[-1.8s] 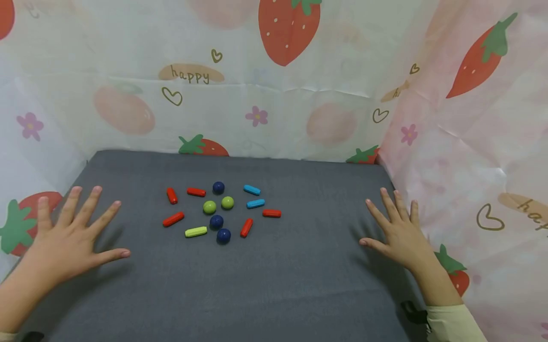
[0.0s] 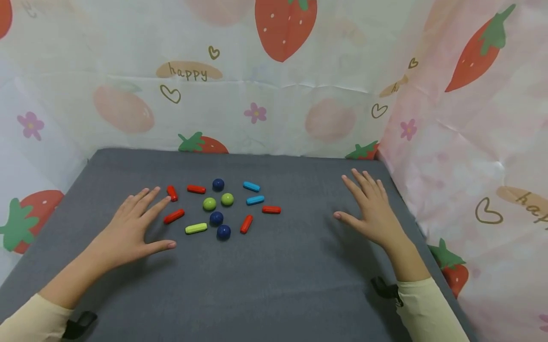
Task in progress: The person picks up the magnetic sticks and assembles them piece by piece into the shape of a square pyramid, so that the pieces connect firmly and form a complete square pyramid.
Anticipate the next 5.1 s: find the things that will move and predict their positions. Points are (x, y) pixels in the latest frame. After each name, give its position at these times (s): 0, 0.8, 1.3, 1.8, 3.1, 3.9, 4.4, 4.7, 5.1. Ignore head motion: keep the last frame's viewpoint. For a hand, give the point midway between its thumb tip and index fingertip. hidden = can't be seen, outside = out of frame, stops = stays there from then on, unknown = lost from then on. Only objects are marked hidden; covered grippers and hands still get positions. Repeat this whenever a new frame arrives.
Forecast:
left hand: (177, 218) (190, 221) (191, 220) (196, 221) (198, 227) (198, 226) (198, 226) (198, 227) (203, 225)
right hand: (331, 196) (300, 192) (277, 197) (258, 202) (228, 224) (222, 228) (222, 228) (221, 228) (231, 224)

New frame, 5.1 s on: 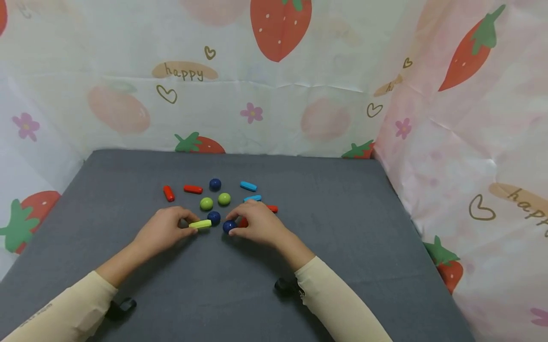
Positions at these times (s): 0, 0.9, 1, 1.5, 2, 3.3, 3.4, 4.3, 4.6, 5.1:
lime green magnetic stick: (200, 224) (247, 228) (251, 227) (267, 227) (275, 228) (281, 226) (282, 226) (290, 227) stops
dark blue magnetic ball: (230, 227) (280, 223) (283, 223) (292, 226) (293, 226) (296, 226) (297, 227) (306, 227) stops
left hand: (200, 224) (245, 228) (248, 227) (264, 226) (270, 226) (239, 217) (232, 215) (215, 213) stops
right hand: (228, 224) (275, 220) (278, 219) (286, 221) (288, 222) (290, 223) (291, 223) (299, 223) stops

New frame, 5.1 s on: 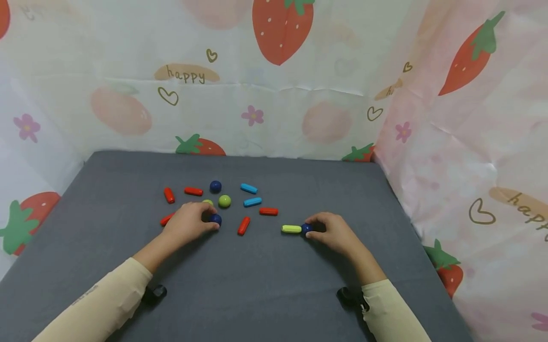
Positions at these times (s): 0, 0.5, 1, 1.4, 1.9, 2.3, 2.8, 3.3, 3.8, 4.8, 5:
lime green magnetic stick: (291, 229) (292, 228) (291, 228) (291, 228) (292, 228) (292, 228) (292, 230) (294, 233) (296, 234) (299, 236) (300, 235)
dark blue magnetic ball: (307, 229) (307, 229) (307, 229) (307, 229) (307, 228) (307, 228) (308, 230) (309, 236) (310, 242) (311, 248) (311, 249)
dark blue magnetic ball: (215, 220) (216, 219) (235, 217) (254, 218) (267, 223) (275, 227) (276, 228) (279, 228) (282, 227) (290, 223) (292, 221)
left hand: (219, 217) (221, 215) (237, 215) (254, 217) (268, 220) (274, 224) (275, 224) (277, 224) (279, 223) (288, 219) (290, 218)

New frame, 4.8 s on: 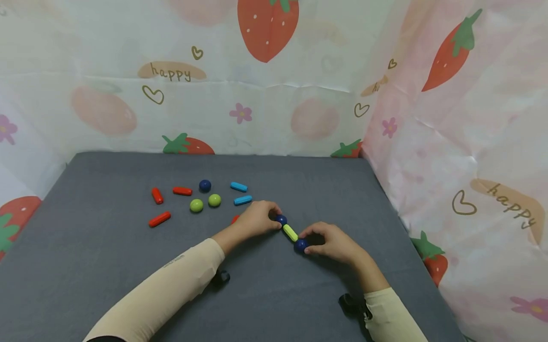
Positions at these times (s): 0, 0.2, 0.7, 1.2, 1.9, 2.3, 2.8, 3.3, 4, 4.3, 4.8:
left hand: (279, 217) (280, 216) (284, 215) (285, 214) (286, 215) (286, 214) (285, 215) (273, 208) (255, 205) stops
right hand: (297, 239) (297, 240) (294, 241) (292, 242) (293, 216) (288, 211) stops

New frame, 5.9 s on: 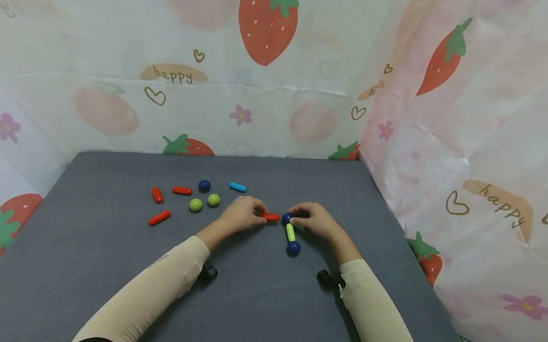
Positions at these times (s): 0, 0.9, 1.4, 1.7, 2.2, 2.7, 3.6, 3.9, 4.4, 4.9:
left hand: (265, 215) (268, 218) (268, 218) (267, 218) (262, 214) (240, 208) (201, 197) stops

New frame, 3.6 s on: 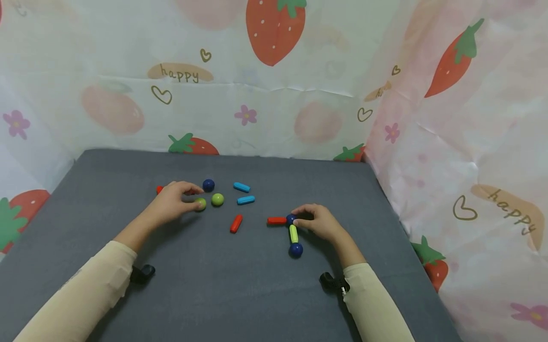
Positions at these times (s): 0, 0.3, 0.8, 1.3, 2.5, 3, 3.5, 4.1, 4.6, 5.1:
lime green magnetic stick: (294, 234) (294, 234) (294, 234) (294, 234) (293, 233) (294, 234) (294, 234) (294, 237) (288, 243) (280, 246)
dark blue magnetic ball: (295, 250) (296, 250) (296, 250) (296, 250) (296, 250) (296, 249) (295, 250) (293, 253) (278, 256) (265, 253)
dark blue magnetic ball: (291, 219) (291, 220) (291, 220) (291, 219) (291, 219) (291, 220) (291, 219) (294, 223) (297, 231) (294, 239)
lime green magnetic ball: (200, 203) (200, 203) (200, 204) (201, 203) (240, 211) (254, 217) (262, 221) (265, 220) (272, 215) (278, 214)
left hand: (205, 197) (203, 199) (204, 201) (205, 200) (241, 209) (254, 215) (262, 218) (264, 217) (270, 212) (276, 211)
right hand: (288, 215) (288, 215) (288, 215) (288, 215) (288, 215) (288, 215) (288, 215) (290, 219) (294, 226) (291, 234)

